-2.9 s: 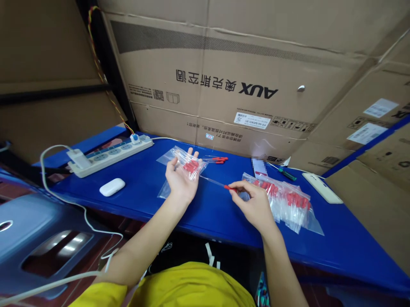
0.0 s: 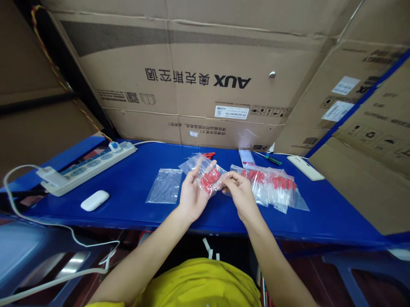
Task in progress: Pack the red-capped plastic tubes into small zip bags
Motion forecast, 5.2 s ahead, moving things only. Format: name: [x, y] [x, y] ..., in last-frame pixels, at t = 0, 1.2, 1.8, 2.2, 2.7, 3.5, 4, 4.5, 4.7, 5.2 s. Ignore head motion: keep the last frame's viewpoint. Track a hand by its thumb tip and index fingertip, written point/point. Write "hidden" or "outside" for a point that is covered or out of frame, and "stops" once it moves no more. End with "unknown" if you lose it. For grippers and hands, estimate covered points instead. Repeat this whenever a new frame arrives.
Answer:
zip bag of red-capped tubes: [206, 174] [214, 181] [216, 184] [218, 185] [217, 185] [216, 184] [217, 182] [216, 188] [218, 190] [219, 197]
left hand: [202, 168]/[205, 157] [213, 169]/[208, 174] [215, 170]/[209, 174] [216, 171]/[212, 173] [216, 173]/[211, 174] [213, 169]/[209, 174] [218, 174]/[214, 176] [215, 170]/[210, 174] [217, 175]/[214, 166] [225, 193]/[226, 187]
right hand: [220, 175]/[221, 181] [230, 185]/[231, 179] [231, 186]/[231, 188] [235, 183]/[231, 186] [230, 186]/[230, 188] [233, 182]/[234, 175] [227, 190]/[229, 188] [229, 184]/[230, 188] [232, 185]/[231, 189] [229, 189]/[228, 192]

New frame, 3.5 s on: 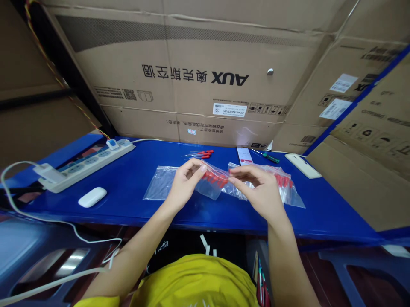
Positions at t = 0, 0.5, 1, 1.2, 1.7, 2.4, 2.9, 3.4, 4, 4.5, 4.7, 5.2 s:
zip bag of red-capped tubes: [212, 181] [213, 179] [212, 184] [214, 187] [215, 194] [214, 195] [214, 192] [215, 189] [218, 191] [217, 191] [220, 190] [220, 196]
left hand: [209, 166]/[205, 171] [214, 171]/[210, 173] [211, 167]/[207, 171] [213, 172]/[210, 163] [221, 190]/[222, 184] [219, 186]/[219, 182] [222, 194]/[222, 177] [212, 171]/[208, 174] [225, 191]/[216, 185] [224, 187]/[222, 182] [223, 183]/[223, 174] [226, 192]/[228, 185]
right hand: [229, 179]/[230, 172] [223, 187]/[225, 185] [224, 181]/[226, 185] [227, 182]/[227, 185] [224, 186]/[223, 189] [224, 185]/[220, 187] [227, 182]/[224, 185] [231, 173]/[237, 166] [232, 171]/[237, 165] [222, 181]/[223, 177] [223, 183]/[226, 178] [224, 187]/[227, 182]

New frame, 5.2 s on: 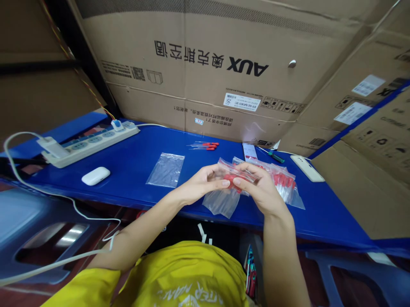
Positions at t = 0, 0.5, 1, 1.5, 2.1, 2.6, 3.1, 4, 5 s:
zip bag of red-capped tubes: [225, 188] [224, 186] [226, 181] [218, 175] [216, 184] [217, 186] [216, 185] [216, 185] [219, 191]
left hand: [233, 184]/[235, 178] [234, 188]/[232, 179] [225, 166]/[227, 165] [217, 155]/[213, 161] [229, 174]/[223, 176] [226, 175]/[223, 173] [222, 173]/[219, 177] [222, 174]/[219, 178] [228, 184]/[225, 186]
right hand: [231, 179]/[233, 175] [228, 186]/[234, 179] [228, 178]/[232, 172] [231, 168]/[233, 172] [226, 175]/[229, 179] [228, 176]/[231, 179] [226, 179]/[229, 181] [230, 182]/[230, 183] [225, 192]/[225, 194]

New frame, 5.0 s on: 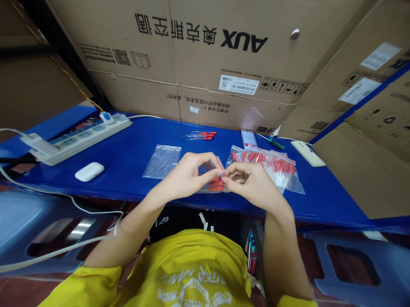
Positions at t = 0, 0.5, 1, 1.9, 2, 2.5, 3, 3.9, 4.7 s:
zip bag of red-capped tubes: [216, 181] [212, 172] [214, 169] [219, 167] [218, 166] [223, 171] [221, 174] [216, 167] [216, 161]
left hand: [225, 173]/[222, 176] [222, 158]/[218, 158] [219, 158]/[219, 153] [225, 174]/[224, 146] [224, 171]/[222, 148] [227, 175]/[226, 165] [229, 183]/[224, 169] [223, 168]/[221, 158] [219, 161]/[214, 156]
right hand: [222, 182]/[223, 184] [228, 162]/[227, 159] [229, 160]/[225, 161] [229, 163]/[228, 165] [229, 164]/[227, 169] [230, 169]/[223, 169] [230, 171]/[225, 173] [224, 160]/[214, 158] [220, 163]/[216, 158]

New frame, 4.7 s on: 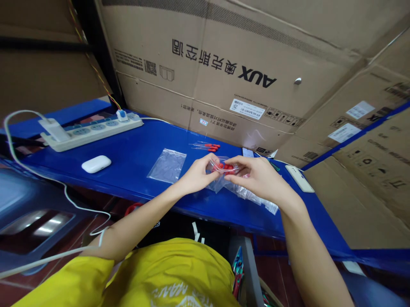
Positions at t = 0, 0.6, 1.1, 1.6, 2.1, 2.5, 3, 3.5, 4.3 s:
zip bag of red-capped tubes: [222, 172] [219, 174] [217, 177] [217, 186] [219, 189] [214, 186] [215, 188] [214, 186] [213, 182]
left hand: [225, 173]/[220, 167] [225, 161]/[227, 163] [224, 159]/[223, 162] [227, 166]/[220, 170] [232, 175]/[228, 178] [224, 167]/[219, 171] [227, 171]/[222, 175] [226, 170]/[222, 174] [222, 168]/[220, 173]
right hand: [226, 175]/[222, 169] [230, 169]/[229, 167] [232, 167]/[233, 168] [236, 174]/[241, 170] [230, 180]/[231, 185] [226, 177]/[226, 179] [224, 175]/[224, 181] stops

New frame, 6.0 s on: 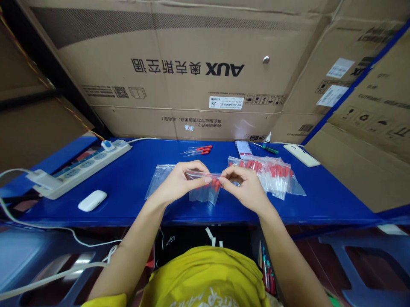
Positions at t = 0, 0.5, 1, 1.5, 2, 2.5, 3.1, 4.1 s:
zip bag of red-capped tubes: [206, 186] [207, 187] [210, 188] [210, 183] [210, 184] [216, 177] [300, 178] [299, 184]
empty clear zip bag: [159, 180] [159, 180] [159, 180] [159, 180] [159, 180] [159, 180] [159, 180] [161, 189]
left hand: [214, 181]/[208, 180] [214, 177]/[211, 181] [215, 178]/[213, 182] [216, 178]/[215, 184] [214, 175]/[210, 180] [211, 162]/[210, 160] [166, 167]/[155, 159] [172, 171]/[171, 172]
right hand: [218, 180]/[221, 182] [218, 180]/[218, 182] [218, 181]/[218, 181] [221, 180]/[220, 185] [219, 178]/[218, 182] [217, 175]/[221, 179] [296, 168]/[297, 172] [185, 150]/[183, 152]

